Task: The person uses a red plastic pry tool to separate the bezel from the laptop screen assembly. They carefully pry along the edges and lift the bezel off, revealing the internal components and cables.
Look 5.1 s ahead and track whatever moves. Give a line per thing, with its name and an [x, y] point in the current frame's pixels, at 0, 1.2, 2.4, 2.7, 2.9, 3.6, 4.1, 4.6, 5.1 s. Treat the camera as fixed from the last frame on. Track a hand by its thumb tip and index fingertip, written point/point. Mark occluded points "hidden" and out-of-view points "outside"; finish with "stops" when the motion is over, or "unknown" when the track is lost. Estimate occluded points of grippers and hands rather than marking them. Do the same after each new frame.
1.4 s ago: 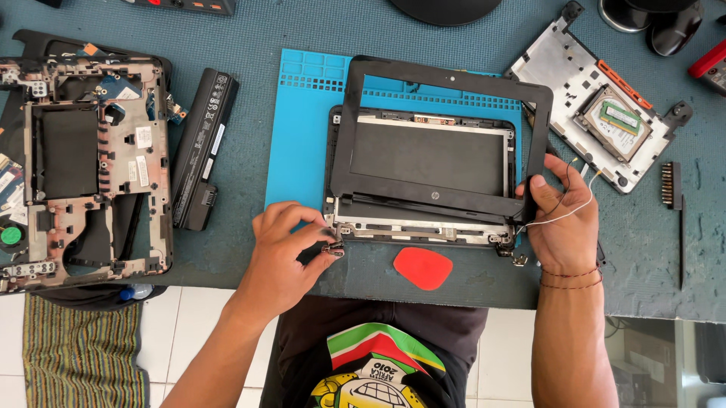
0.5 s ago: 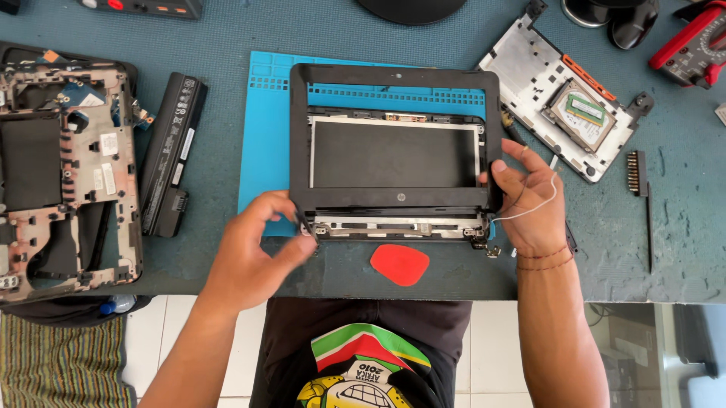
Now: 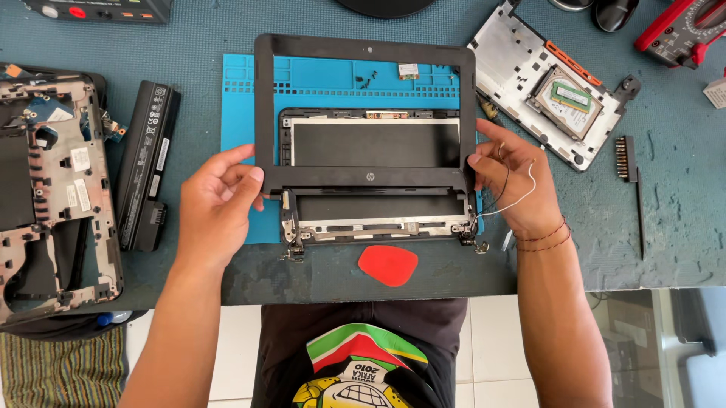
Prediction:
black laptop screen bezel: [365, 116] [370, 105] [373, 106] [372, 105] [373, 106] [376, 104] [376, 98] [410, 44] [381, 83]
left hand: [255, 176]/[252, 151] [266, 175]/[262, 154] [268, 177]/[264, 154] [268, 177]/[261, 154] [268, 177]/[261, 154] [268, 174]/[261, 151] [269, 166]/[260, 142] [277, 117]/[262, 80] [259, 123]/[255, 96]
right hand: [472, 159]/[481, 126] [614, 136]/[589, 131] [353, 251]/[359, 234] [350, 248]/[360, 226] [352, 246]/[362, 228] [497, 132]/[502, 117] [476, 147]/[489, 109] [501, 115]/[519, 94] [498, 123]/[514, 83]

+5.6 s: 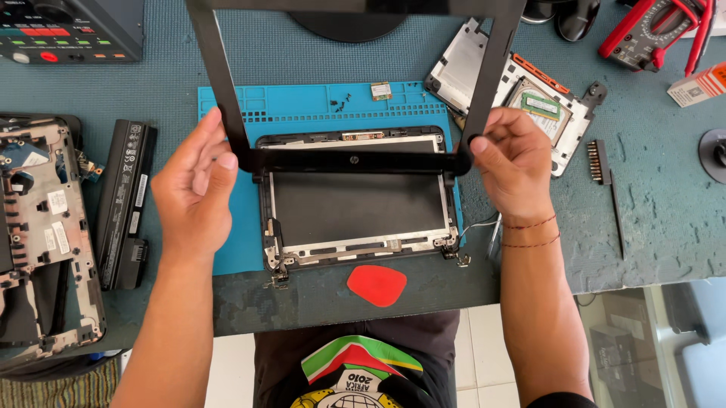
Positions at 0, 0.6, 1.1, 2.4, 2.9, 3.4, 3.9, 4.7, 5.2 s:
black laptop screen bezel: [355, 77] [313, 188] [351, 141] [349, 170] [350, 163] [360, 154] [356, 150] [349, 145] [343, 128]
left hand: [229, 155]/[214, 114] [205, 174]/[195, 127] [230, 167]/[239, 148] [215, 163]/[213, 222] [220, 181]/[237, 210] [238, 207]/[247, 193] [250, 195]/[249, 177] [249, 199]/[246, 177] [243, 203]/[224, 152]
right hand: [476, 140]/[486, 122] [443, 210]/[437, 222] [468, 164]/[469, 155] [463, 176]/[478, 133] [464, 168]/[476, 132] [470, 164]/[482, 135] [468, 162]/[481, 136] [370, 234]/[357, 238] [386, 221]/[389, 220]

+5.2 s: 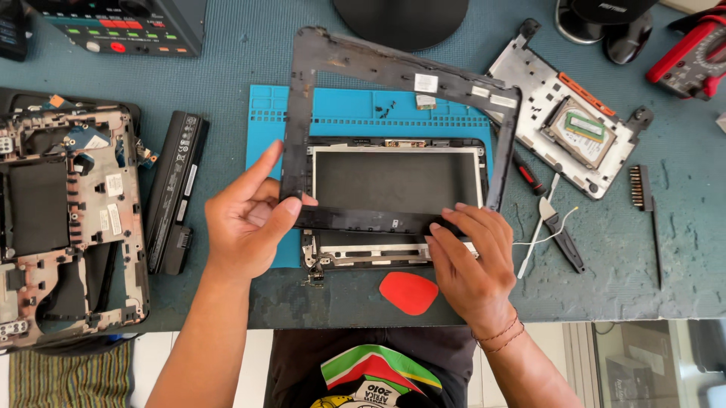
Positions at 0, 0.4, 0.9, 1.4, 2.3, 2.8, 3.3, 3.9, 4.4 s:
black laptop screen bezel: [398, 136] [410, 125] [406, 144] [392, 148] [385, 209] [387, 246] [434, 90] [403, 95] [380, 95]
left hand: [294, 201]/[281, 150] [278, 198]/[258, 149] [291, 206]/[272, 151] [279, 206]/[261, 160] [265, 189]/[264, 162] [263, 72]/[318, 81] [308, 139]/[232, 85] [415, 190]/[447, 186] [399, 187]/[432, 184]
right hand: [432, 231]/[434, 230] [488, 219]/[491, 211] [511, 200]/[522, 199] [520, 209]/[524, 190] [533, 160]/[533, 178] [471, 188]/[458, 189] [483, 167]/[496, 153] [483, 180]/[471, 177] [483, 169]/[483, 168]

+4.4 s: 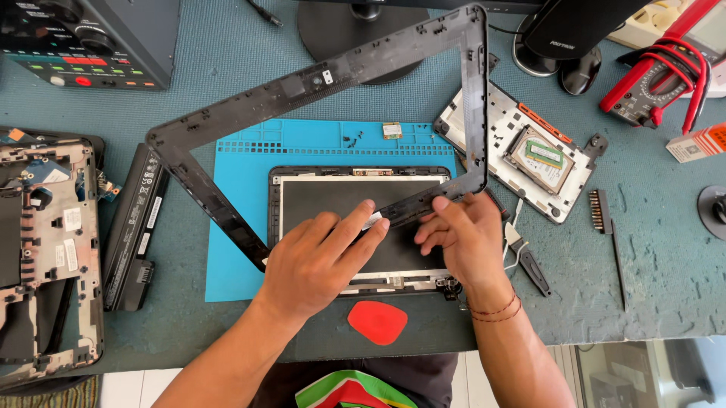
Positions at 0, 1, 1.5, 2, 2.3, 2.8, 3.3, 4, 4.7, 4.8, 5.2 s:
black laptop screen bezel: [335, 134] [348, 143] [362, 139] [357, 150] [360, 146] [405, 112] [400, 103] [451, 98] [324, 163] [332, 184] [354, 196]
left hand: [348, 226]/[382, 222] [357, 231]/[387, 224] [314, 233]/[333, 241] [301, 234]/[313, 254] [299, 234]/[311, 252] [317, 223]/[299, 221] [265, 196]/[258, 169] [267, 196]/[240, 153] [211, 224]/[220, 151] [198, 242]/[219, 167] [247, 169]/[246, 141]
right hand: [440, 202]/[443, 200] [433, 211]/[470, 182] [458, 195]/[481, 178] [452, 195]/[480, 159] [454, 194]/[489, 152] [474, 185]/[518, 153] [485, 191]/[530, 157] [511, 210]/[533, 196] [385, 345]/[398, 278] [443, 290]/[491, 217] [483, 180]/[480, 160]

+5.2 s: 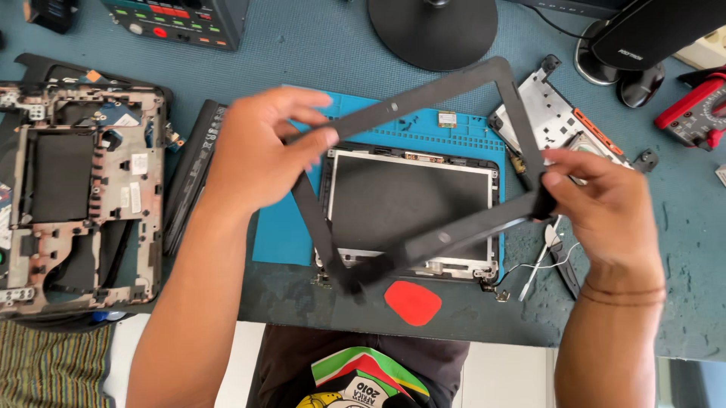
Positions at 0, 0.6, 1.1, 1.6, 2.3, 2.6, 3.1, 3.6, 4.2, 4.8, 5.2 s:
black laptop screen bezel: [417, 176] [435, 102] [406, 112] [289, 124] [256, 150] [269, 144] stops
left hand: [330, 134]/[331, 107] [310, 105]/[325, 101] [309, 105]/[320, 98] [190, 81]/[210, 92] [164, 116]/[149, 90] [372, 137]/[376, 125] [449, 197]/[449, 167] [441, 184]/[447, 149] [331, 129]/[323, 99] [365, 191]/[363, 146] [365, 211]/[369, 167]
right hand: [547, 176]/[545, 156] [548, 155]/[547, 143] [522, 165]/[520, 151] [493, 165]/[490, 156] [477, 163]/[472, 154] [478, 163]/[474, 153] [477, 164]/[475, 160] [479, 162]/[476, 159] [480, 162]/[472, 158] [477, 164]/[471, 161] [513, 159]/[518, 150]

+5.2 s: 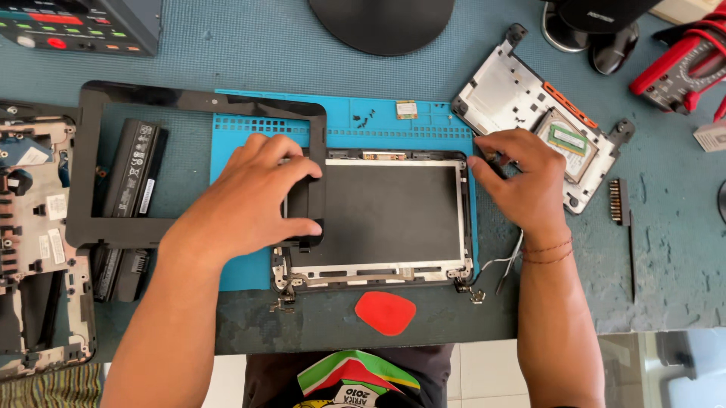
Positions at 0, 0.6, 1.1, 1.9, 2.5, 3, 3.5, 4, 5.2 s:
black laptop screen bezel: [198, 168] [198, 168] [203, 173] [329, 153] [175, 241] [24, 263] [3, 258] stops
left hand: [315, 231]/[314, 181] [288, 279]/[283, 241] [259, 249]/[266, 231] [307, 302]/[310, 276] [85, 379]/[56, 338] outside outside [280, 313]/[270, 277] [277, 324]/[276, 325]
right hand: [473, 155]/[478, 145] [469, 238]/[492, 250] [486, 273]/[489, 268] [431, 232]/[428, 209] [300, 171]/[300, 149] [102, 149]/[87, 111] [167, 168]/[168, 172] [462, 268]/[471, 274] [461, 288]/[467, 295]

